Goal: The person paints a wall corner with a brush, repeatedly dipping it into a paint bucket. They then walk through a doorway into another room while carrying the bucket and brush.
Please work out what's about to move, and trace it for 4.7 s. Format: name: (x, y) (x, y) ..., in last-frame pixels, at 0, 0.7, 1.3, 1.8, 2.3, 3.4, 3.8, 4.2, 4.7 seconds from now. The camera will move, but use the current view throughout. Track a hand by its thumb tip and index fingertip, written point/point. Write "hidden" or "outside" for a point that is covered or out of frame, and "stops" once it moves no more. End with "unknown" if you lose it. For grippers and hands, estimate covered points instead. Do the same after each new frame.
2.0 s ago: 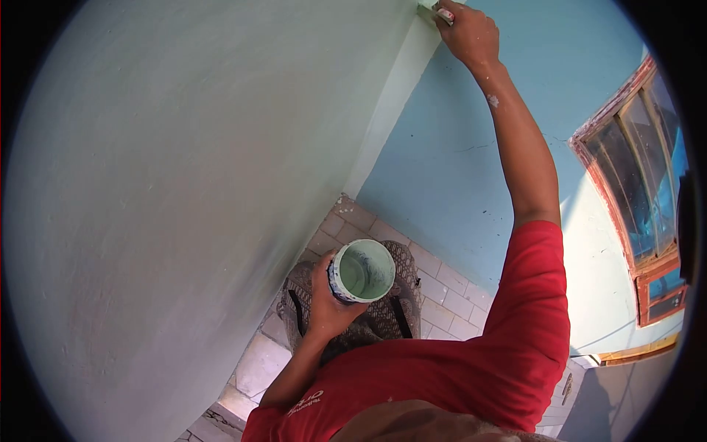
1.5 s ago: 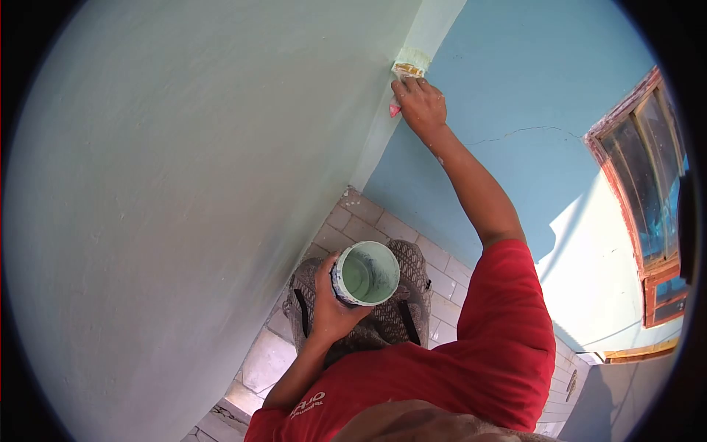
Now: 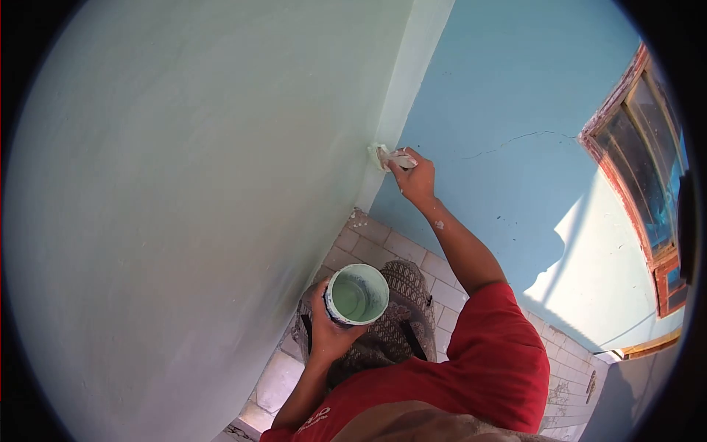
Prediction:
small paint bucket: (356, 295) (362, 290) (352, 298) (344, 297) (340, 291) (332, 289) (329, 284) stops
paintbrush: (392, 158) (395, 140) (366, 180) (396, 109) (368, 173) (372, 147) (349, 197) (348, 193) (359, 169)
left hand: (369, 322)/(330, 280) (371, 310)/(331, 269) (363, 317)/(320, 280) (358, 317)/(312, 276) (354, 311)/(310, 272) (347, 310)/(300, 269) (346, 306)/(297, 266) (342, 303)/(297, 263) (337, 304)/(292, 268)
right hand: (391, 160)/(395, 155) (397, 132)/(393, 125) (368, 185)/(367, 181) (396, 113)/(393, 105) (365, 187)/(363, 181) (371, 162)/(366, 156) (348, 208)/(345, 202) (351, 199)/(348, 195) (358, 185)/(353, 178)

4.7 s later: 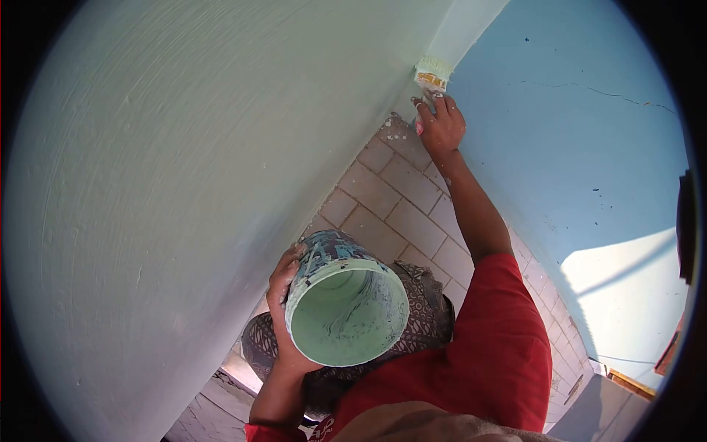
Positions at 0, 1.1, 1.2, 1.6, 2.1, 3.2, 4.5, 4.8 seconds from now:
small paint bucket: (345, 301) (340, 293) (340, 293) (339, 295) (337, 303) (334, 311) hidden hidden
paintbrush: (429, 87) (416, 100) (404, 115) (425, 72) outside hidden hidden hidden
left hand: (358, 330)/(290, 262) (357, 326)/(286, 255) (357, 327)/(287, 257) (358, 325)/(286, 256) (358, 333)/(282, 264) (356, 336)/(275, 270) unknown
right hand: (424, 111)/(417, 99) (416, 119)/(411, 110) (407, 128)/(402, 120) (431, 79)/(423, 73) (465, 27)/(456, 15) unknown

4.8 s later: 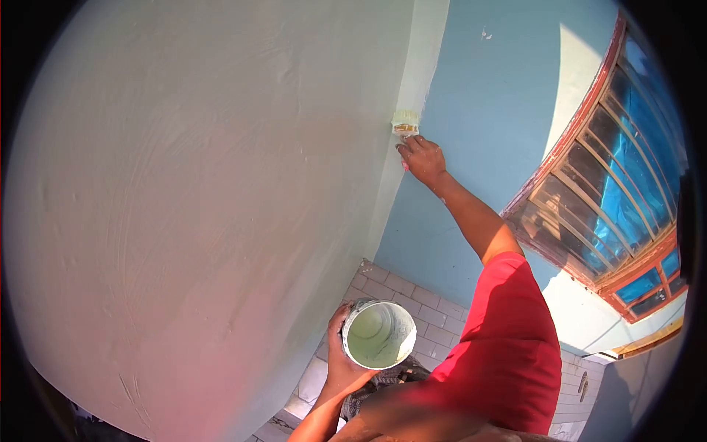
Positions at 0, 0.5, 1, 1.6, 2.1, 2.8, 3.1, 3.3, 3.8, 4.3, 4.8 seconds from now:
small paint bucket: (378, 334) (423, 308) (429, 286) (459, 266) (432, 340) (391, 419) (431, 418) (449, 405) (489, 381) (488, 378) (492, 361)
paintbrush: (404, 133) (453, 34) outside outside (521, 124) (478, 321) (457, 294) (428, 254) (446, 90) (395, 216) (488, 83)
left hand: (400, 359)/(349, 306) (433, 341)/(379, 281) (449, 319)/(390, 254) (476, 312)/(423, 244) unknown
right hand: (408, 152)/(405, 145) (455, 34)/(446, 32) outside outside unknown

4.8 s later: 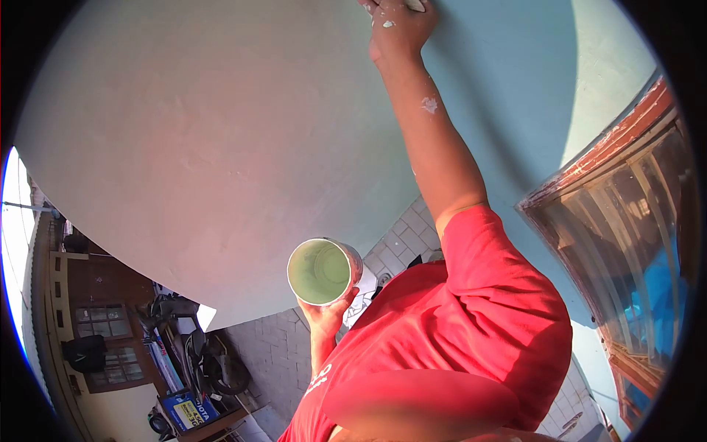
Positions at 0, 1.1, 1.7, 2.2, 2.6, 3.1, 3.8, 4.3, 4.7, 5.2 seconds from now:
small paint bucket: (324, 272) (326, 270) (320, 276) (319, 282) (319, 287) (346, 284) (356, 296) (362, 287) (385, 272) (393, 271)
paintbrush: (411, 4) hidden (394, 92) (420, 158) (432, 192) (407, 109) (416, 171) (408, 122) (426, 194) (430, 190)
right hand: outside outside (399, 92)/(401, 92) unknown

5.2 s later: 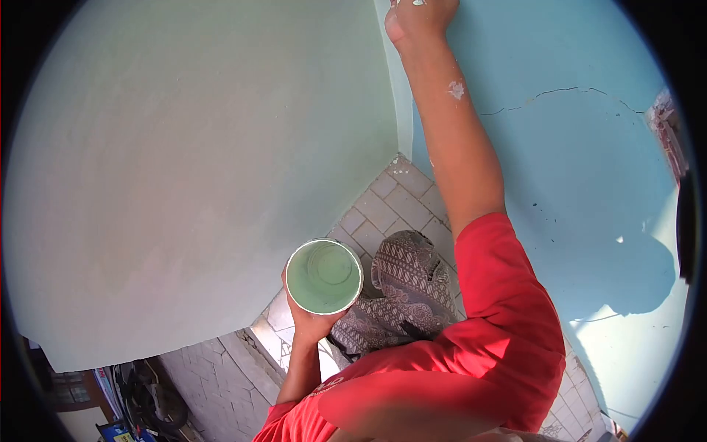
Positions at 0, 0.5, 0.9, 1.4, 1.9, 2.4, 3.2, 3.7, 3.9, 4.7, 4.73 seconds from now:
small paint bucket: (324, 277) (317, 282) (320, 294) (317, 298) (318, 294) (318, 290) hidden hidden hidden hidden hidden
paintbrush: (398, 145) (406, 133) (406, 140) (406, 150) (410, 159) (413, 168) (63, 62) hidden hidden hidden hidden
left hand: (352, 302)/(306, 264) (350, 303)/(307, 271) (352, 316)/(307, 283) (350, 317)/(304, 288) unknown
right hand: outside (411, 127)/(415, 130) outside (414, 137)/(417, 140) unknown

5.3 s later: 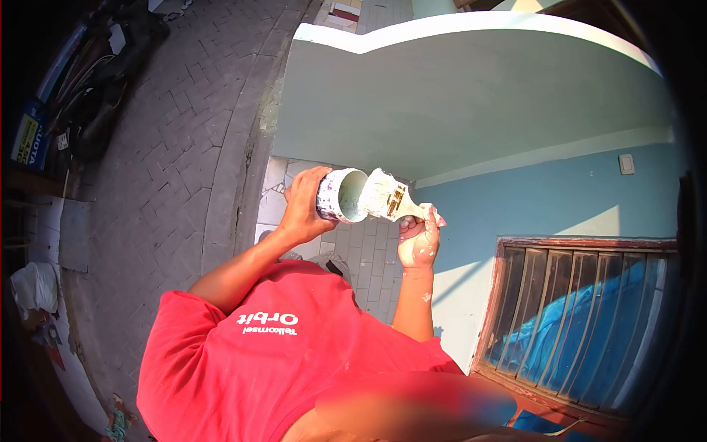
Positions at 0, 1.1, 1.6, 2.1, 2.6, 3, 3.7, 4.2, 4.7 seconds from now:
small paint bucket: (342, 196) (309, 111) (307, 113) (294, 108) (320, 94) (324, 95) (352, 92) (333, 101) (297, 129)
paintbrush: (398, 202) (365, 81) (403, 63) (497, 58) (374, 77) (471, 99) (447, 96) (353, 78) (452, 133)
left hand: (333, 221)/(330, 173) (311, 136)/(293, 93) (309, 138)/(292, 96) (302, 136)/(283, 95) (322, 123)/(310, 76) (328, 124)/(317, 79) (355, 121)/(345, 72) (336, 136)/(322, 84) (308, 166)/(287, 104)
right hand: (431, 208)/(425, 206) (366, 90)/(369, 86) (397, 71)/(401, 68) (493, 65)/(499, 69) (372, 85)/(377, 85) (464, 104)/(468, 108) (445, 103)/(451, 105) (355, 85)/(360, 87) (453, 134)/(454, 141)

